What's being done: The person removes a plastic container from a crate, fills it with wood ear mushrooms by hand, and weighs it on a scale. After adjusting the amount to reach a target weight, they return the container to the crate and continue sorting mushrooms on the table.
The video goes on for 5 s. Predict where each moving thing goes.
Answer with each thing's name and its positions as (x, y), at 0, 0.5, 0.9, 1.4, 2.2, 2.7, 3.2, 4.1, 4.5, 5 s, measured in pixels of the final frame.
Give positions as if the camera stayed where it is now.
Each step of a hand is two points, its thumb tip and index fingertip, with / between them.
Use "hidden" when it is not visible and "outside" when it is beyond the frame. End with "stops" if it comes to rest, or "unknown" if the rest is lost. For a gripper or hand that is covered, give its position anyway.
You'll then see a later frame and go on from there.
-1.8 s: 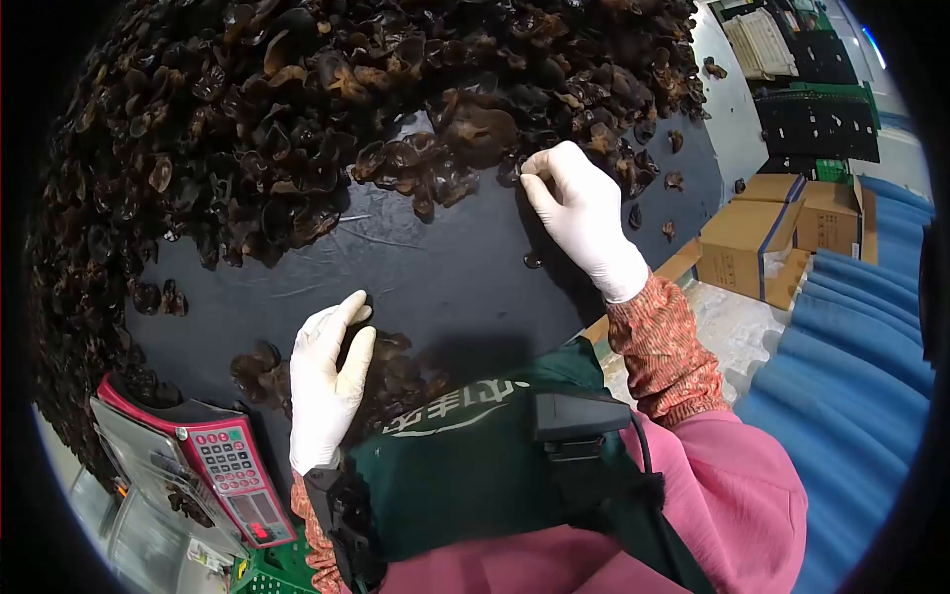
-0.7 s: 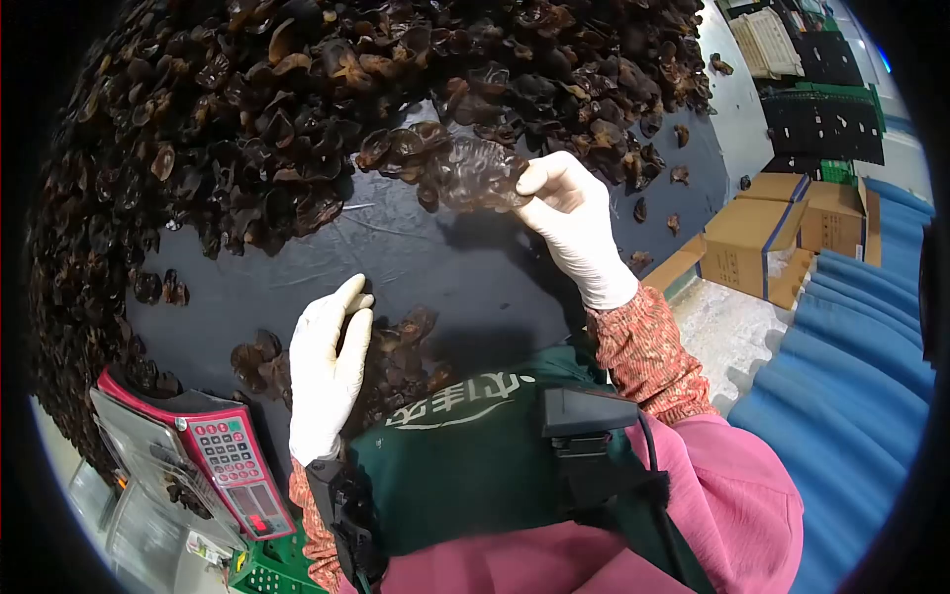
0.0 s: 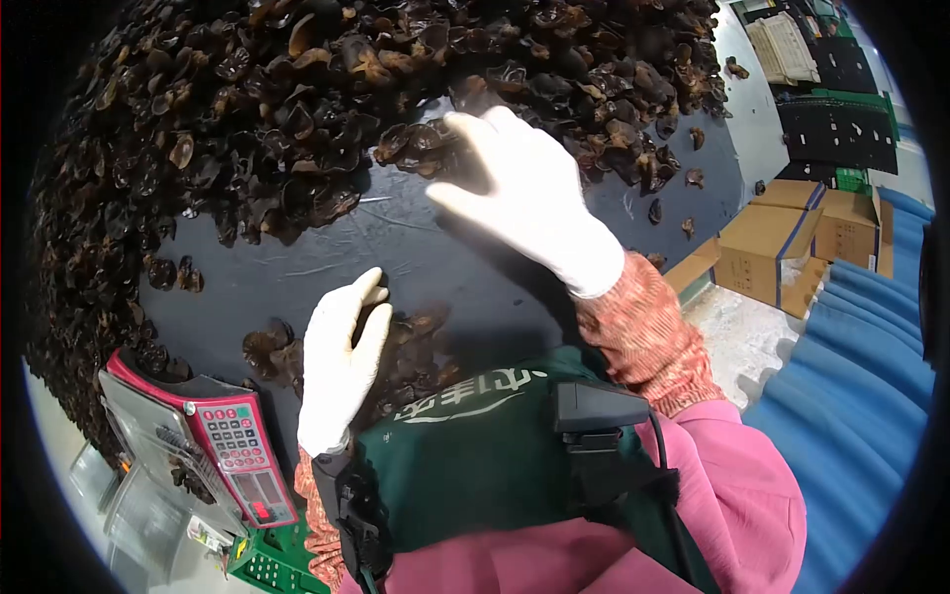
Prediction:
handful of wood ear mushrooms: (427, 148) (430, 144) (414, 146) (386, 240) (389, 294) (421, 290) (421, 305) (396, 265) (402, 274) (391, 276)
left hand: (377, 310)/(373, 275) (373, 301)/(370, 269) (378, 305)/(372, 269) (328, 241)/(391, 216) (361, 264)/(397, 258) (388, 257)/(428, 257) (397, 256)/(444, 257) (362, 249)/(401, 233) (358, 251)/(402, 239) (332, 241)/(395, 223)
right hand: (445, 175)/(456, 132) (433, 161)/(452, 142) (420, 160)/(440, 132) (433, 248)/(416, 236) (498, 153)/(491, 165) (521, 194)/(550, 226) (490, 182)/(484, 165) (466, 194)/(472, 176) (445, 131)/(441, 100) (433, 264)/(422, 239)

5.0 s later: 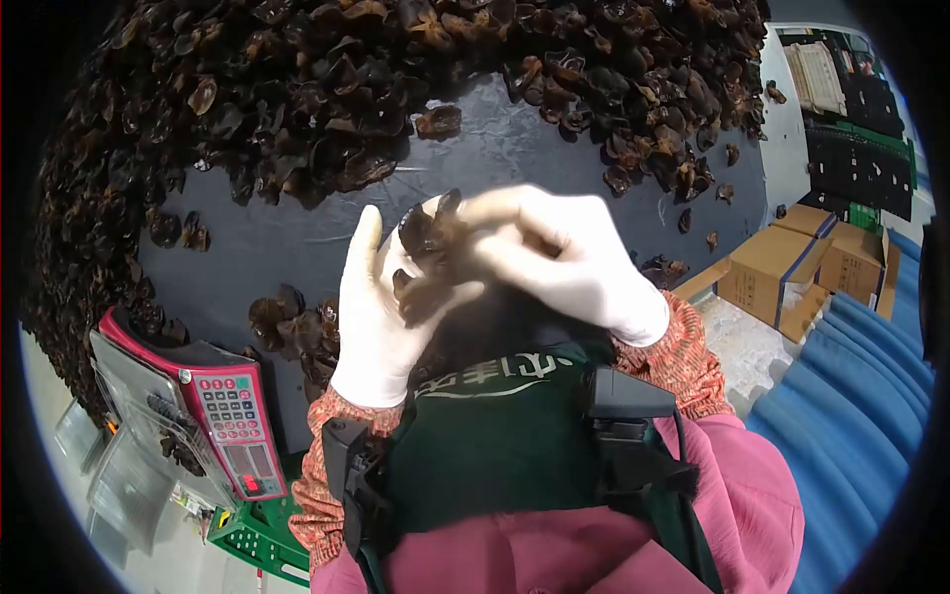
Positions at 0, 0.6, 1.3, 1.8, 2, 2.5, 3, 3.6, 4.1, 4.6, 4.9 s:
small brown wood ear mushroom: (438, 122) (439, 145) hidden hidden hidden hidden hidden hidden hidden hidden hidden
left hand: (365, 210)/(434, 199) (347, 398)/(352, 360) (322, 320)/(318, 282) (343, 271)/(345, 231) (319, 308)/(323, 284) (346, 326)/(342, 285) (375, 311)/(362, 295) (360, 303)/(357, 293) (364, 304)/(358, 294) (326, 278)/(337, 255) (364, 302)/(356, 277)
right hand: (483, 249)/(471, 220) (455, 139)/(459, 130) (445, 150)/(424, 135) (397, 305)/(369, 301) (379, 206)/(372, 183) (608, 278)/(611, 259) (267, 199)/(236, 163) (529, 201)/(527, 156) (441, 185)/(421, 167) (411, 295)/(381, 273) (421, 128)/(411, 101)

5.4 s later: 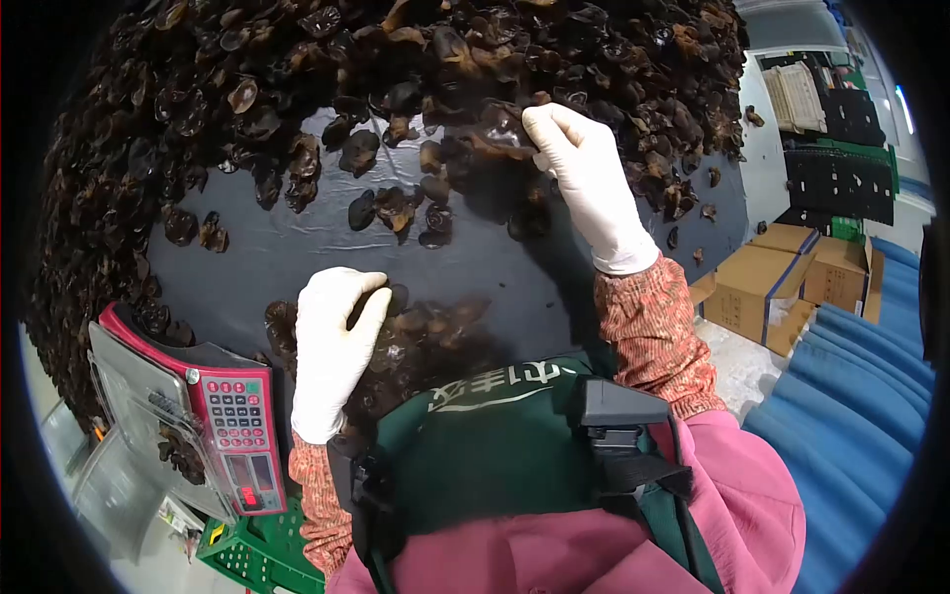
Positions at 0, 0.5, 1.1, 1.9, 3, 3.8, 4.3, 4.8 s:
left hand: (379, 298)/(378, 280) (380, 297)/(373, 275) (371, 292)/(371, 274) (374, 293)/(371, 274) (369, 282)/(368, 265) (370, 290)/(370, 271) (371, 290)/(369, 271) (363, 287)/(367, 270)
right hand: (522, 119)/(517, 137) (491, 156)/(497, 137) (587, 198)/(570, 189) (578, 210)/(570, 211) (662, 289)/(663, 261) (474, 301)/(460, 273) (480, 189)/(473, 202) (438, 254)/(444, 233)

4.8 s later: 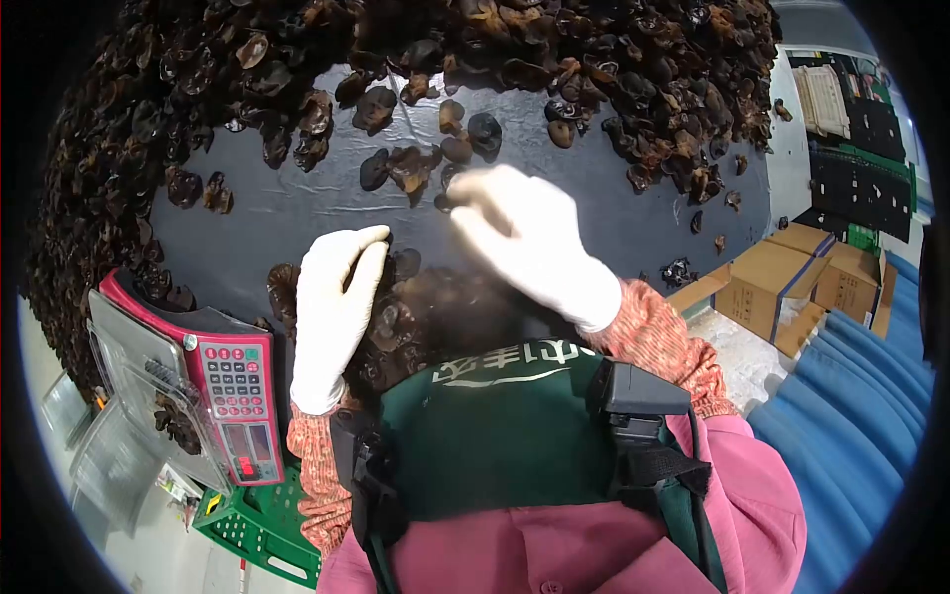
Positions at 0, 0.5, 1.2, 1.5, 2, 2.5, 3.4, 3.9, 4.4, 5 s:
left hand: (372, 250)/(377, 233) (380, 255)/(379, 233) (410, 289)/(386, 250) (415, 291)/(393, 249) (401, 286)/(384, 241) (399, 283)/(387, 237) (398, 279)/(388, 234) (398, 281)/(384, 233) (395, 285)/(387, 253) (388, 270)/(375, 228)
right hand: (455, 218)/(462, 196) (456, 268)/(439, 250) (537, 202)/(537, 182) (573, 226)/(573, 207) (568, 227)/(577, 202) (409, 184)/(411, 157) (541, 171)/(547, 130) (390, 180)/(382, 159) (490, 167)/(478, 156) (447, 202)/(443, 172)

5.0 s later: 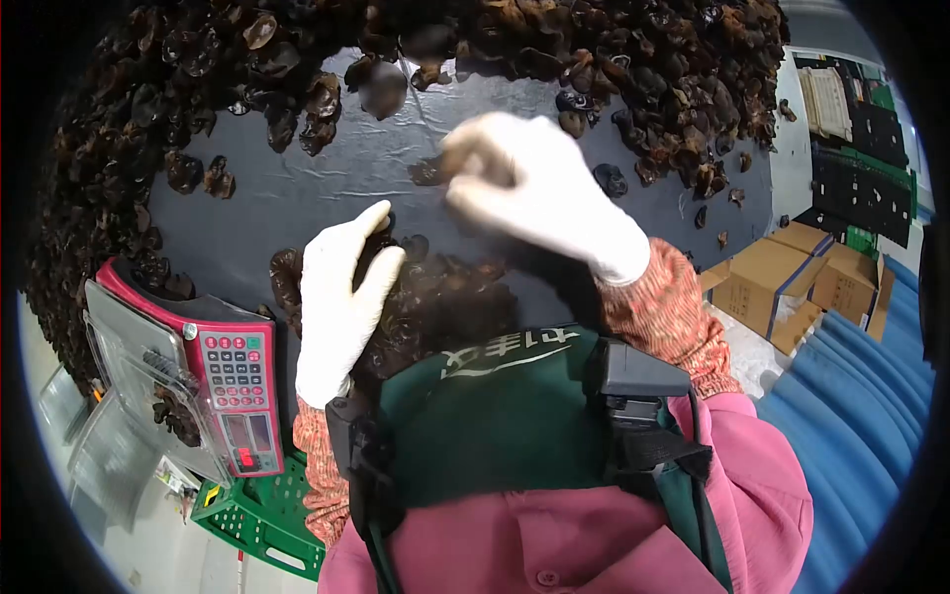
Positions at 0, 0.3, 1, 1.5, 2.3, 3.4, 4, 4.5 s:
left hand: (396, 257)/(384, 214) (404, 261)/(398, 231) (395, 259)/(396, 231) (400, 257)/(399, 231) (398, 262)/(395, 234) (395, 257)/(384, 223) stops
right hand: (460, 189)/(457, 158) (476, 246)/(446, 237) (659, 239)/(662, 230) (603, 288)/(605, 256) (711, 248)/(729, 227) (342, 143)/(331, 131) (642, 201)/(646, 186) (582, 133)/(590, 116)

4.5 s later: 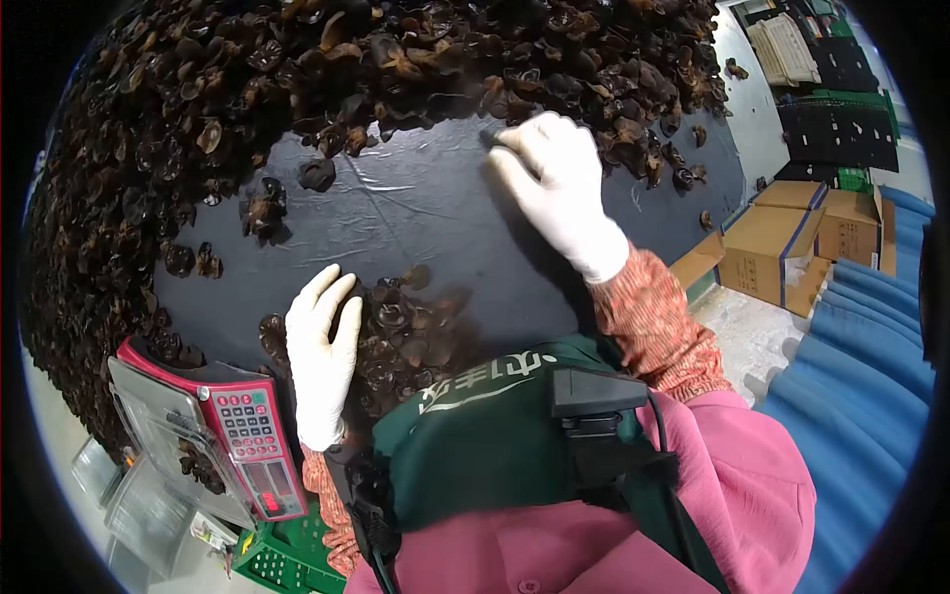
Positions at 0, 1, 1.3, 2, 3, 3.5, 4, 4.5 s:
curled black wood ear mushroom: hidden hidden (488, 166) (488, 166) (483, 178) (521, 160) stops
left hand: (352, 303)/(345, 280) (349, 297)/(348, 277) (349, 298)/(347, 278) (355, 299)/(346, 270) (497, 179)/(492, 162) (513, 161)/(502, 127) (446, 294)/(454, 261) (522, 248)/(525, 197)
right hand: (494, 160)/(499, 142) (639, 171)/(655, 141) (547, 223)/(546, 186) (614, 199)/(617, 181) (600, 194)/(607, 170) (590, 174)/(593, 166) (653, 238)/(664, 226) (685, 228)/(674, 216)

